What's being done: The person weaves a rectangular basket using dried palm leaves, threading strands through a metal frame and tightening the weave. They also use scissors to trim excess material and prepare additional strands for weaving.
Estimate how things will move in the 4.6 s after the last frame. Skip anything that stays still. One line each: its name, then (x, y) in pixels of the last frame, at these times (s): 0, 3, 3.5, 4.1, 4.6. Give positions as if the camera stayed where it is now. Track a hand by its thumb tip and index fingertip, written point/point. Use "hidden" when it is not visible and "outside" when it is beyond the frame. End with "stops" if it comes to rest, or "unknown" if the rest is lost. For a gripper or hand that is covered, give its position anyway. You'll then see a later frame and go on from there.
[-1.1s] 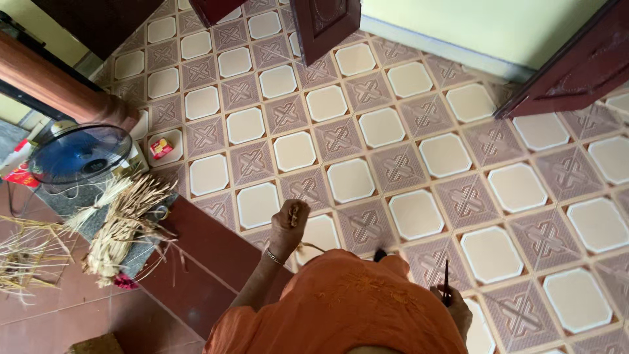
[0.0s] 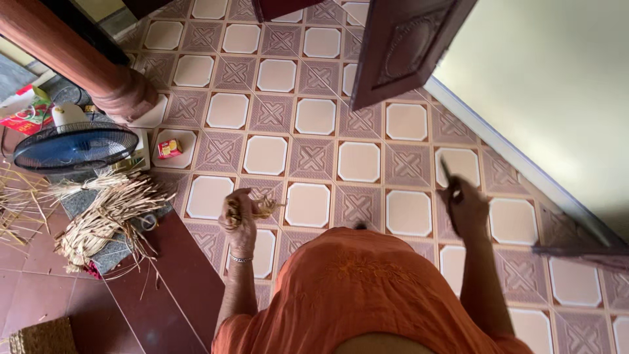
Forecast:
metal scissors: (450, 183) hidden outside outside outside
small bunch of brown dried leaf strands: (248, 208) outside outside outside outside
left hand: (243, 196)/(247, 192) outside outside outside outside
right hand: (438, 189)/(451, 179) (505, 51)/(527, 49) outside outside outside

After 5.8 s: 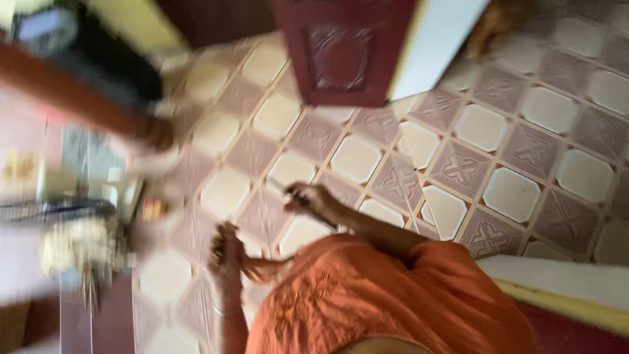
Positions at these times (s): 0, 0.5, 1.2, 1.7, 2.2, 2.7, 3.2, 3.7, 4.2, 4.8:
metal scissors: (298, 200) (233, 217) (84, 260) outside outside outside outside outside outside (40, 316)
small bunch of brown dried leaf strands: (236, 254) outside outside outside outside outside outside outside outside outside
left hand: (232, 236)/(232, 238) outside outside outside outside outside outside outside outside outside
right hand: (287, 209)/(284, 196) (270, 199)/(271, 196) (141, 225)/(152, 223) (36, 255)/(51, 250) (13, 300)/(36, 294) (15, 314)/(28, 308) (55, 319)/(65, 309) (47, 340)/(61, 327) (57, 320)/(68, 305) (97, 317)/(104, 305)

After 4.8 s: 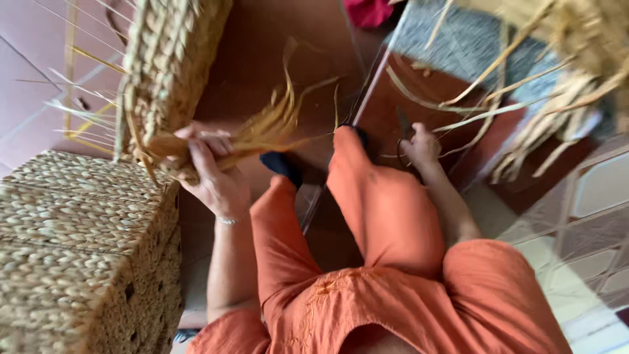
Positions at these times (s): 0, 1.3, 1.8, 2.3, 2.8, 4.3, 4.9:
metal scissors: (405, 135) hidden hidden (423, 108) (423, 108) (423, 108) (430, 119)
small bunch of brown dried leaf strands: (236, 146) (248, 166) (239, 179) (230, 191) (276, 177) (342, 114) (342, 109)
left hand: (196, 141)/(191, 133) (240, 161)/(232, 152) unknown
right hand: (400, 140)/(412, 122) (225, 156)/(232, 136) unknown

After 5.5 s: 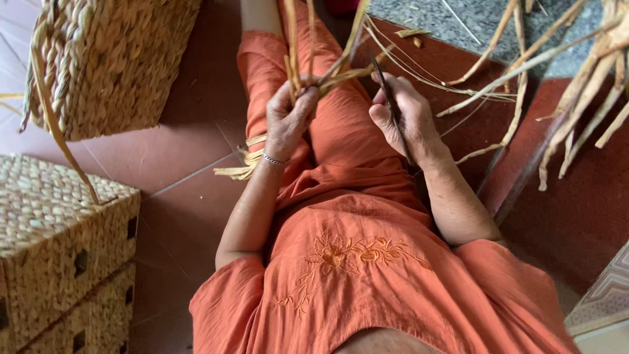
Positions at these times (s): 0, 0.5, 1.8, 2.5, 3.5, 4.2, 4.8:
metal scissors: (391, 106) (375, 93) (445, 75) (356, 114) (373, 67) (351, 131) (341, 131)
small bunch of brown dried leaf strands: (303, 88) (312, 94) (288, 87) (236, 107) (246, 129) (220, 114) (216, 130)
left hand: (313, 91)/(317, 81) (321, 93)/(327, 86) (295, 90)/(304, 87) (229, 103)/(241, 103) (232, 131)/(243, 128) (205, 108)/(215, 111) (200, 126)/(216, 128)
right hand: (371, 107)/(376, 74) (366, 96)/(369, 92) (462, 74)/(427, 59) (365, 102)/(336, 110) (366, 68)/(361, 60) (372, 109)/(334, 133) (354, 105)/(325, 129)

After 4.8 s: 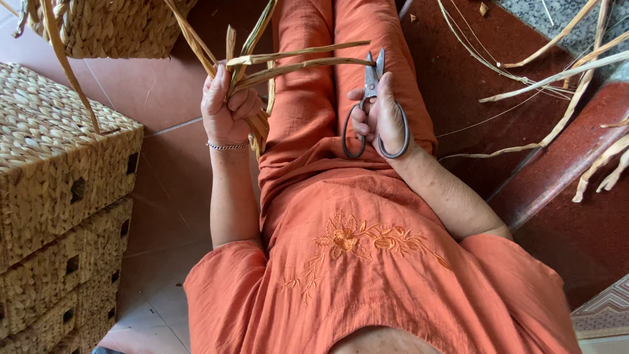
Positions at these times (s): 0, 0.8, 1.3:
metal scissors: (372, 103) (399, 60) (379, 50)
small bunch of brown dried leaf strands: (234, 77) (96, 139) (208, 175)
left hand: (216, 69)/(234, 74) (20, 171)/(53, 158) (170, 221)/(173, 207)
right hand: (393, 76)/(353, 98) (423, 21)/(382, 53) (387, 16)/(364, 47)

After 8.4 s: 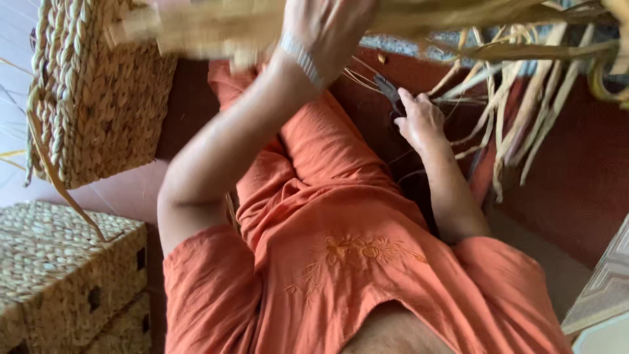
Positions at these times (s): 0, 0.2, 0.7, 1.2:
metal scissors: (393, 98) (400, 103) (419, 119) hidden
large tied bundle of dried leaf strands: (369, 18) (361, 88) (380, 114) (353, 127)
left hand: (347, 13)/(352, 1) (322, 88)/(324, 68) (320, 150)/(312, 115) (262, 115)/(254, 97)
right hand: (394, 121)/(401, 87) (383, 145)/(369, 105) (382, 97)/(378, 87) (376, 107)/(366, 95)

